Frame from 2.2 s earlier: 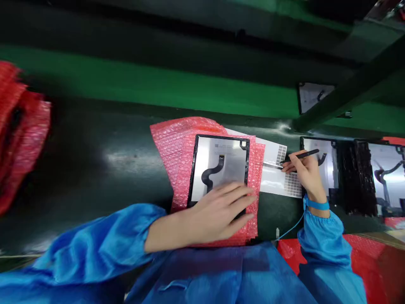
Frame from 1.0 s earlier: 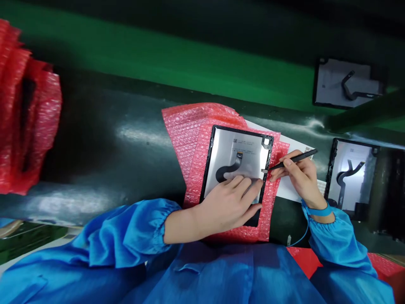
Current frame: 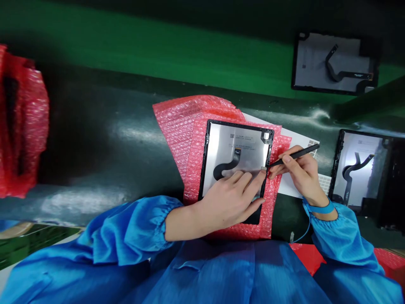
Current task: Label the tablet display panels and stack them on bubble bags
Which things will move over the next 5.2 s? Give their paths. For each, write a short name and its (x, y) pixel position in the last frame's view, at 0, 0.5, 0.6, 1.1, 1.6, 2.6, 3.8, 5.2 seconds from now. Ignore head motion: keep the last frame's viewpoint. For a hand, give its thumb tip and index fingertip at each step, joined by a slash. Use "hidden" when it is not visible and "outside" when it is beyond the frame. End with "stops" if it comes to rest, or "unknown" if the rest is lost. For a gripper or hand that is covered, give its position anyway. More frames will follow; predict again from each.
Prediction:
black tweezers: (294, 156) (358, 178) (355, 187) (346, 175) (363, 178) (239, 143) (249, 146) (298, 150)
tablet display panel: (236, 171) (236, 171) (236, 171) (236, 171) (236, 171) (236, 171) (236, 171) outside
red bubble bag: (232, 176) (232, 176) (232, 176) (232, 176) (232, 176) (232, 176) (232, 176) outside
left hand: (264, 199)/(264, 172) (271, 196)/(266, 171) (285, 212)/(286, 182) (293, 217)/(301, 183) (296, 224)/(307, 188) (231, 193)/(239, 177) (231, 189)/(225, 177) unknown
right hand: (282, 157)/(281, 159) (343, 173)/(339, 172) (339, 181)/(336, 180) (331, 172)/(328, 172) (352, 172)/(346, 173) (222, 144)/(227, 145) (236, 144)/(238, 145) (292, 149)/(293, 145)

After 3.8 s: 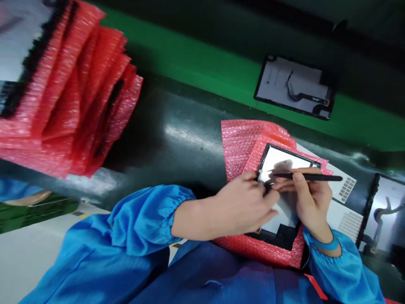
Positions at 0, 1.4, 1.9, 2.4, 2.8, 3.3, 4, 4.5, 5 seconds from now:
black tweezers: (307, 177) (334, 184) (345, 189) outside (365, 195) (363, 194) (342, 197) (335, 198) (335, 199)
tablet display panel: (283, 196) (3, 32) outside outside outside hidden hidden hidden hidden
tablet display panel: (295, 87) (295, 87) (271, 64) (298, 210) (283, 209) (286, 199) stops
red bubble bag: (278, 199) (43, 69) (17, 64) (17, 64) (17, 64) hidden hidden hidden hidden
left hand: (274, 210)/(265, 196) outside (253, 71)/(238, 57) (292, 119)/(293, 109) (288, 159)/(285, 141) (306, 217)/(317, 192) (297, 233)/(299, 214) (293, 226)/(297, 205) (294, 225)/(301, 200)
right hand: (296, 173)/(292, 172) (331, 183)/(328, 177) (344, 185)/(335, 179) outside/(387, 195) (360, 191)/(347, 188) (351, 188)/(342, 189) (339, 194)/(327, 193) (329, 196)/(319, 196) (326, 197)/(317, 196)

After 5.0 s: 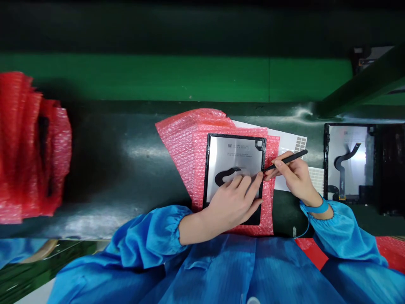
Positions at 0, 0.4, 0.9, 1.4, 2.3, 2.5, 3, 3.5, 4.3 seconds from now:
black tweezers: (286, 160) (325, 161) (334, 183) (336, 182) (238, 148) (235, 151) (235, 152) (239, 148) (270, 156)
left hand: (261, 198)/(261, 173) (266, 204)/(263, 178) (285, 219)/(293, 189) (286, 218)/(294, 188) (235, 206)/(246, 181) (235, 203)/(241, 180) (234, 201)/(238, 186) (239, 217)/(232, 193) (206, 160)/(206, 161)
right hand: (275, 161)/(274, 164) (316, 157)/(311, 158) (319, 181)/(318, 180) (325, 178)/(323, 179) (227, 147)/(232, 152) (223, 152)/(227, 154) (222, 153)/(225, 154) (230, 149)/(232, 151) (261, 154)/(262, 151)

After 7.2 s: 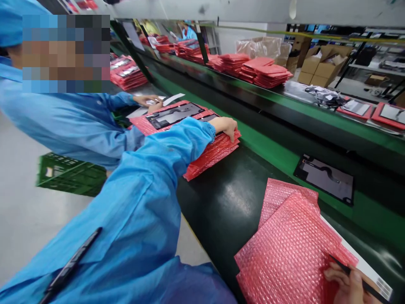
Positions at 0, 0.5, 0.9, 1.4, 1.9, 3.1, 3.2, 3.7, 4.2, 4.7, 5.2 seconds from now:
black tweezers: (358, 279) (358, 280) (348, 274) (381, 301) outside outside outside outside (356, 284) (355, 284) (360, 286)
tablet display panel: (211, 119) (194, 134) stops
tablet display panel: (324, 178) (324, 178) (315, 170) (309, 225) (301, 251) stops
red bubble bag: (212, 133) (189, 141) stops
left hand: (233, 143)/(235, 135) (281, 155)/(269, 152) (304, 157)/(298, 157) (301, 269)/(299, 252) outside outside/(352, 291) outside/(354, 291) outside outside/(316, 284) outside/(316, 278) outside/(315, 272)
right hand: (351, 273)/(353, 271) (351, 270)/(346, 267) (344, 266)/(334, 260) (370, 287)/(358, 271) outside/(399, 303) outside outside outside (346, 274)/(337, 274) (344, 273)/(336, 273) (353, 276)/(343, 275)

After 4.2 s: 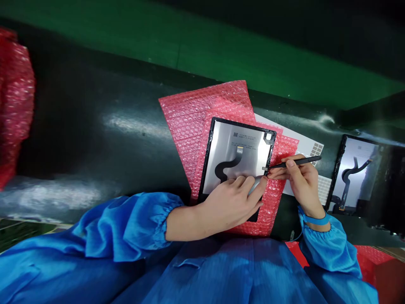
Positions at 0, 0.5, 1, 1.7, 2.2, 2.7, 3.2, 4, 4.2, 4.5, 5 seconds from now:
black tweezers: (296, 162) (295, 162) (299, 162) (336, 198) (334, 196) (357, 200) (247, 144) (244, 138) (242, 138) (244, 138) (285, 162)
left hand: (259, 200)/(264, 178) (260, 198)/(263, 175) (260, 195)/(263, 170) (289, 231)/(300, 200) (285, 227)/(296, 197) (290, 236)/(302, 202) (238, 210)/(246, 173) (227, 191)/(242, 174) (230, 188)/(242, 171) (231, 205)/(244, 173) (204, 161)/(202, 163)
right hand: (287, 160)/(281, 161) (285, 159)/(281, 161) (293, 158)/(286, 160) (324, 193)/(321, 191) (322, 193)/(317, 190) (347, 195)/(340, 195) (232, 140)/(236, 146) (229, 137)/(232, 142) (228, 137)/(231, 141) (228, 136)/(232, 141) (274, 157)/(270, 156)

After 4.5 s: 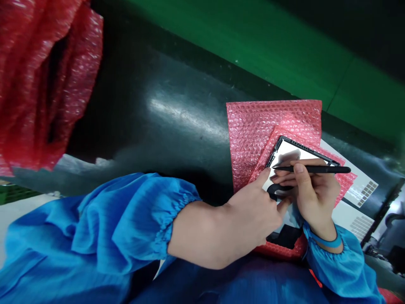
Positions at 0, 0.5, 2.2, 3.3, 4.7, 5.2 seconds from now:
black tweezers: (312, 169) (357, 208) outside outside (395, 200) (404, 216)
tablet display panel: (296, 191) (285, 198) hidden hidden hidden hidden
tablet display panel: (391, 226) (391, 226) (391, 226) outside (282, 204) (282, 204)
red bubble bag: (294, 193) (280, 203) hidden hidden hidden hidden
left hand: (266, 225)/(285, 195) (254, 178)/(246, 176) (337, 134)/(325, 131) (385, 239)/(382, 234) (323, 219)/(339, 191) (340, 226)/(336, 211)
right hand: (295, 163)/(291, 165) (343, 198)/(336, 194) outside/(395, 229) outside (391, 194)/(371, 190) (402, 212)/(385, 208)

